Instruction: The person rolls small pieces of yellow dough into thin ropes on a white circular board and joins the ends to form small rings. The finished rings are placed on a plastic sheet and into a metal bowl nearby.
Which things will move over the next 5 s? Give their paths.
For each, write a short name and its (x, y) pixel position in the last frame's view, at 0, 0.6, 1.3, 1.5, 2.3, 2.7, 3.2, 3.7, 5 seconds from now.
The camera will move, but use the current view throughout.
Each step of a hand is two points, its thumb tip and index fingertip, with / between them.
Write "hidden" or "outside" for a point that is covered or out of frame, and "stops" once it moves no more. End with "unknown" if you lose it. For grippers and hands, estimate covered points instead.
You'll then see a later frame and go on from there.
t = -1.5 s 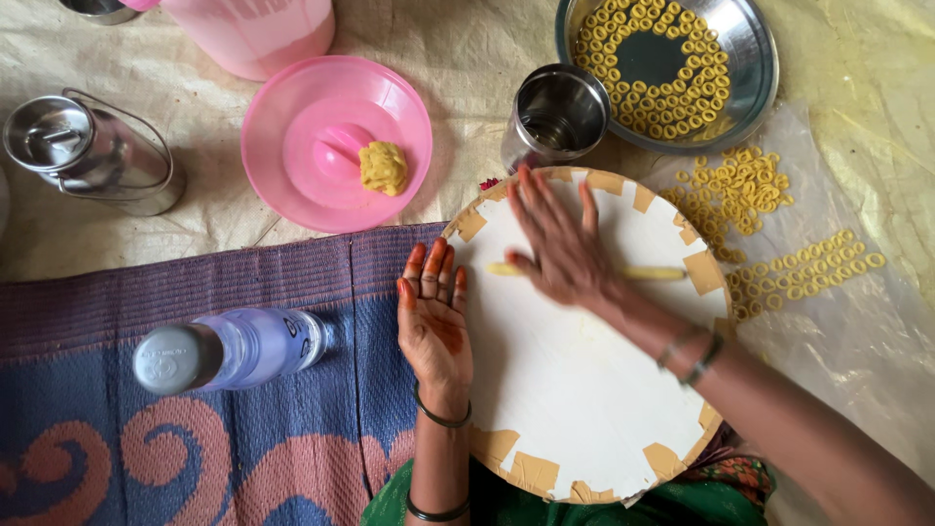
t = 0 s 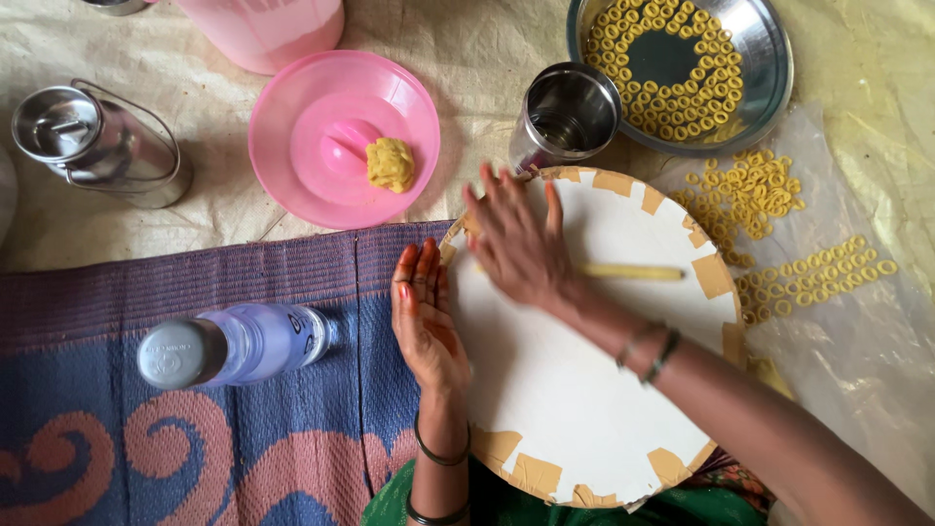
yellow dough rope: (580, 270) (596, 344) (590, 343) (589, 343) (598, 360) (582, 262) (596, 341) (588, 261) (594, 311)
right hand: (473, 243)/(474, 187) (493, 414)/(488, 344) (547, 404)/(550, 323) (545, 395)/(545, 317) (604, 422)/(606, 342) (567, 212)/(588, 151) (601, 378)/(599, 306) (613, 193)/(619, 141) (505, 343)/(496, 273)

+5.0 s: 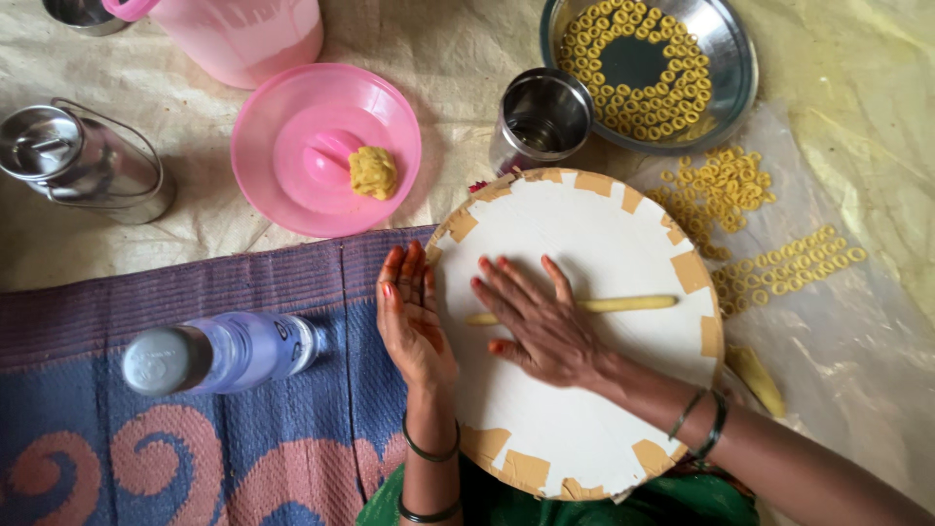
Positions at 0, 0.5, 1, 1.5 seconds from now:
left hand: (385, 288)/(396, 252) (571, 328)/(582, 297) (580, 323)/(577, 300) (589, 315)/(581, 304)
right hand: (487, 342)/(476, 274) (586, 328)/(578, 292) (596, 323)/(586, 306) (601, 308)/(594, 292)

